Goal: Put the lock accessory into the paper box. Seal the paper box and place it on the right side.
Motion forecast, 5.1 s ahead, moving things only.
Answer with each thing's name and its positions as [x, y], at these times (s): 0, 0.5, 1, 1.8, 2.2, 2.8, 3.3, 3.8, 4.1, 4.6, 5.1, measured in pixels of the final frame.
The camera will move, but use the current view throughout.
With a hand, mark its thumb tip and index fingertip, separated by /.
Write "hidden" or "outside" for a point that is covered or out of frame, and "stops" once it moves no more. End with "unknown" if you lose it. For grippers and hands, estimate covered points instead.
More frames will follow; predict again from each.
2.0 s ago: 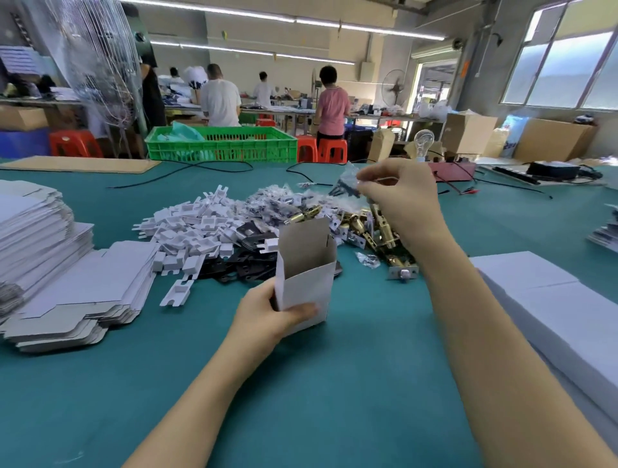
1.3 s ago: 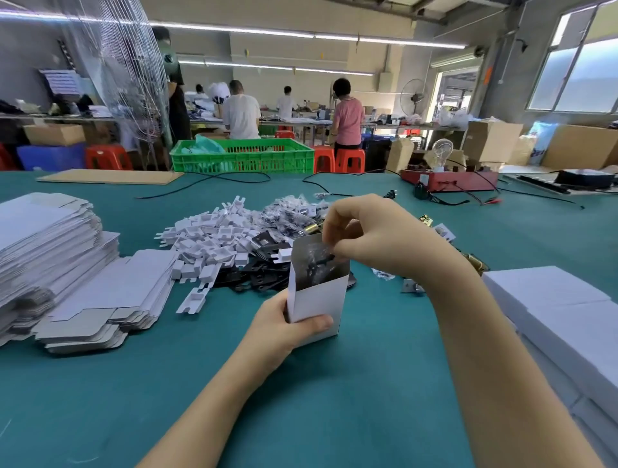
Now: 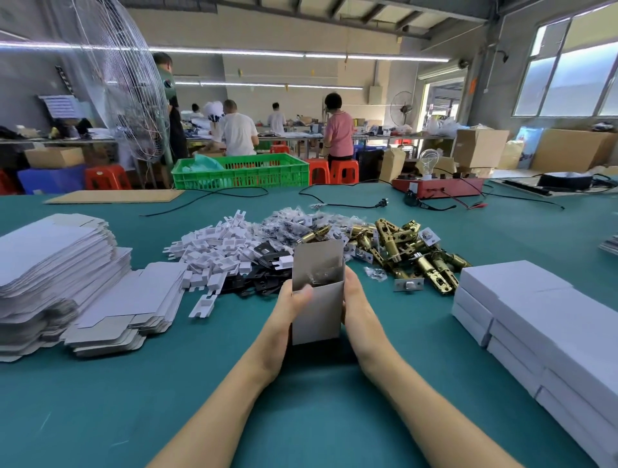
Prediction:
left hand: [318, 288]/[322, 275] [298, 270]/[330, 275] [302, 267]/[316, 262] [300, 271]/[310, 264] [298, 272]/[303, 268] [300, 267]/[308, 274] [312, 270]/[322, 268] [305, 267]/[321, 267] [302, 267]/[319, 265] [306, 276]/[323, 271] [306, 274]/[320, 275]
right hand: [344, 271]/[326, 264] [338, 264]/[322, 265] [333, 275]/[321, 277] [343, 275]/[324, 271] [340, 281]/[326, 266] [338, 279]/[320, 268] [336, 279]/[333, 265] [337, 273]/[329, 272] [334, 273]/[328, 270] [337, 278]/[331, 273] [336, 280]/[330, 277]

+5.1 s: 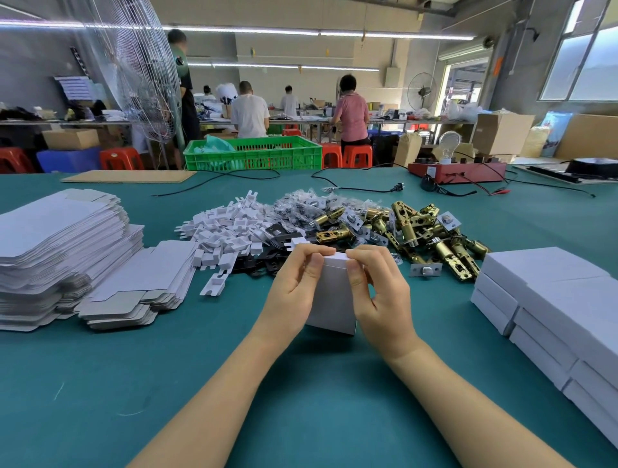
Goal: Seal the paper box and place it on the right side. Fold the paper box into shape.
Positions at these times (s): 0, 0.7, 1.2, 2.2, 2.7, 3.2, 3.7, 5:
white paper box: [332, 293] [339, 282] [339, 300] [532, 236] [542, 255] [534, 253] [526, 252] [554, 252]
left hand: [321, 254]/[336, 255] [328, 272]/[316, 244] [328, 284]/[325, 281] [320, 279]/[329, 289] [315, 279]/[326, 289] [316, 280]/[327, 289] [316, 280]/[327, 289] [177, 301]/[167, 285]
right hand: [353, 261]/[345, 258] [344, 264]/[355, 246] [310, 306]/[332, 248] [497, 246]/[526, 209] [531, 270]/[509, 234] [515, 252]/[506, 235] [516, 260]/[516, 245] [359, 285]/[366, 298]

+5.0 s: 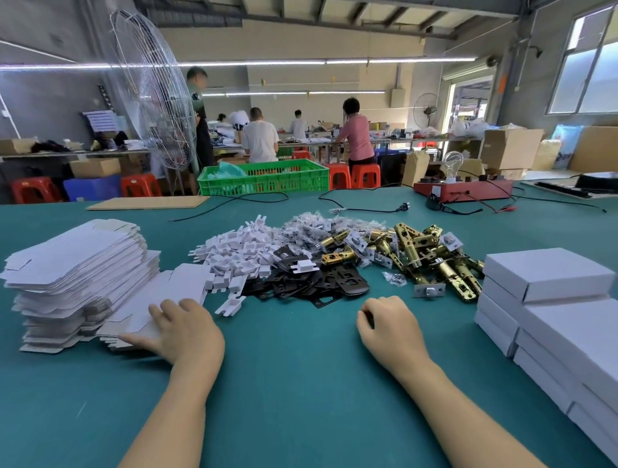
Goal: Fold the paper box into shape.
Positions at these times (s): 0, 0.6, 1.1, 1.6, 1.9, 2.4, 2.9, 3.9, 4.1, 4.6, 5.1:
white paper box: [159, 299] [344, 266] [360, 297] [328, 286] [337, 286] [337, 279] [337, 271] [336, 274] [348, 278] [334, 286] [348, 280]
left hand: [190, 324]/[181, 309] [306, 306]/[321, 283] [341, 316]/[323, 281] [307, 297]/[309, 291] [327, 314]/[328, 286] [323, 318]/[327, 272] [321, 300]/[319, 266] [325, 296]/[327, 293] [333, 301]/[341, 296] [318, 274]/[324, 274] [337, 276]/[340, 267]
right hand: [362, 306]/[369, 320] [363, 283]/[359, 296] [374, 285]/[368, 287] [319, 318]/[346, 265] [325, 311]/[346, 268] [330, 315]/[351, 266] [333, 299]/[361, 253] [350, 271]/[345, 270] [362, 257]/[344, 272] [341, 266]/[338, 279] [356, 237]/[353, 272]

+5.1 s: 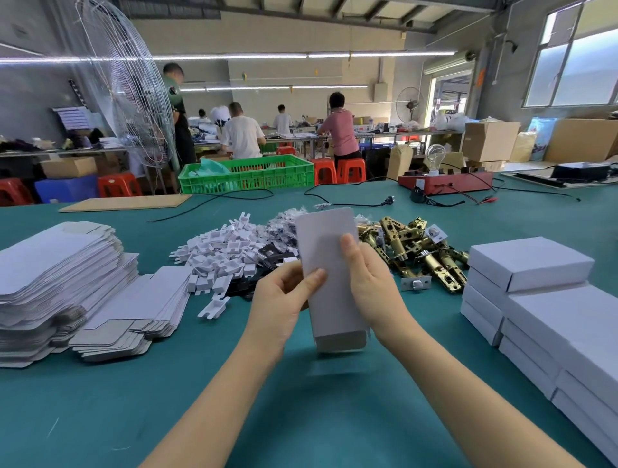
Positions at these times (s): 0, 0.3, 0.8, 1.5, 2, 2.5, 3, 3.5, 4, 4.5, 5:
white paper box: [333, 278] [352, 272] [346, 276] [337, 252] [332, 274] [341, 271] [339, 272] [341, 273] [342, 276] [341, 291] [337, 293]
left hand: [323, 273]/[326, 264] [345, 275]/[344, 264] [339, 258]/[339, 264] [336, 255]/[329, 256] [309, 251]/[310, 239] [333, 255]/[323, 245] [333, 263]/[316, 233] [333, 256]/[332, 222] [328, 257]/[331, 235] [321, 247]/[341, 255] [315, 257]/[312, 248]
right hand: [341, 232]/[340, 268] [385, 218]/[359, 246] [375, 228]/[362, 256] [318, 253]/[327, 231] [337, 236]/[330, 234] [375, 230]/[354, 247] [375, 232]/[346, 235] [379, 225]/[347, 233] [374, 219]/[329, 230] [354, 245]/[345, 243] [352, 247]/[340, 236]

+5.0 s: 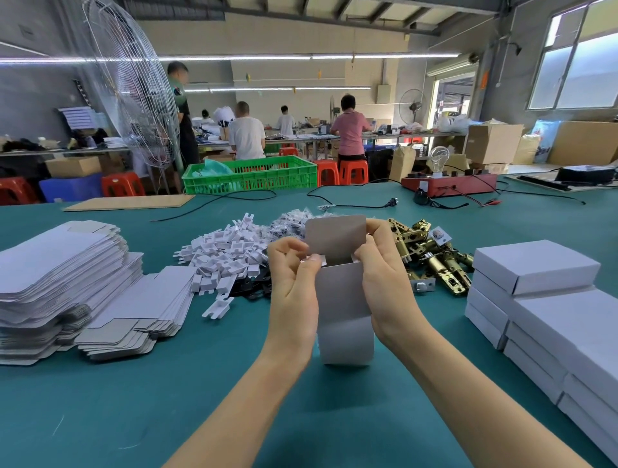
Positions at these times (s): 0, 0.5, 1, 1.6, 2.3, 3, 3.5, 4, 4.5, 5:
white paper box: [342, 294] [341, 297] [339, 300] [337, 302] [338, 302] [339, 302] [339, 310] [340, 310] [338, 311] [344, 310]
left hand: [320, 258]/[317, 249] [313, 247]/[328, 242] [311, 249]/[326, 250] [308, 248]/[315, 241] [309, 249]/[320, 244] [316, 250]/[324, 244] [314, 255]/[320, 250] [322, 245]/[324, 254] [316, 259]/[322, 262] [343, 258]/[349, 251]
right hand: [356, 249]/[345, 238] [349, 245]/[345, 245] [345, 242]/[340, 252] [332, 244]/[335, 242] [336, 242]/[335, 241] [341, 244]/[338, 246] [337, 247]/[333, 247] [338, 245]/[338, 253] [335, 246]/[332, 255] [345, 246]/[342, 244]

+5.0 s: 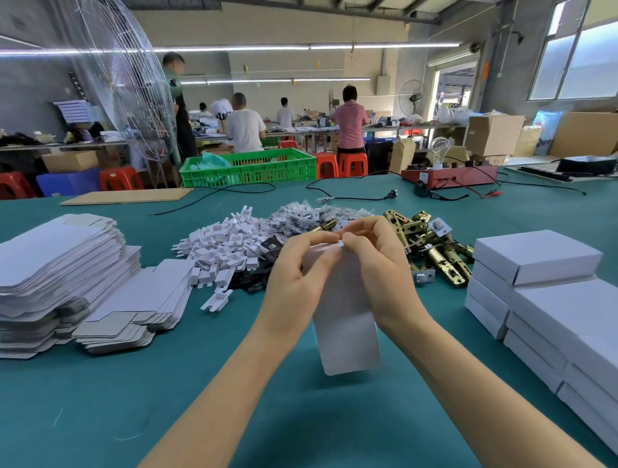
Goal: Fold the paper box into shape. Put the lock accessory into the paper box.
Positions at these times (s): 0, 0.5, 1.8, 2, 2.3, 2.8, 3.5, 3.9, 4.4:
white paper box: [343, 301] [340, 264] [286, 277] [284, 275] [292, 277] [312, 281] stops
brass door latch: [398, 232] [398, 232] [398, 232] [398, 232] [398, 232] [395, 225] [406, 227] [353, 200] [325, 226]
left hand: [341, 249]/[347, 241] [330, 268]/[337, 244] [297, 280]/[285, 272] [296, 278]/[284, 272] [306, 282]/[290, 269] [324, 300]/[313, 273] [327, 304]/[320, 273] [331, 303]/[320, 280] [328, 301]/[317, 280]
right hand: [344, 237]/[340, 235] [359, 225]/[330, 265] [387, 278]/[385, 265] [407, 267]/[409, 258] [371, 255]/[375, 244] [393, 229]/[404, 197] [394, 232]/[406, 212] [359, 196]/[377, 180] [322, 219]/[343, 198]

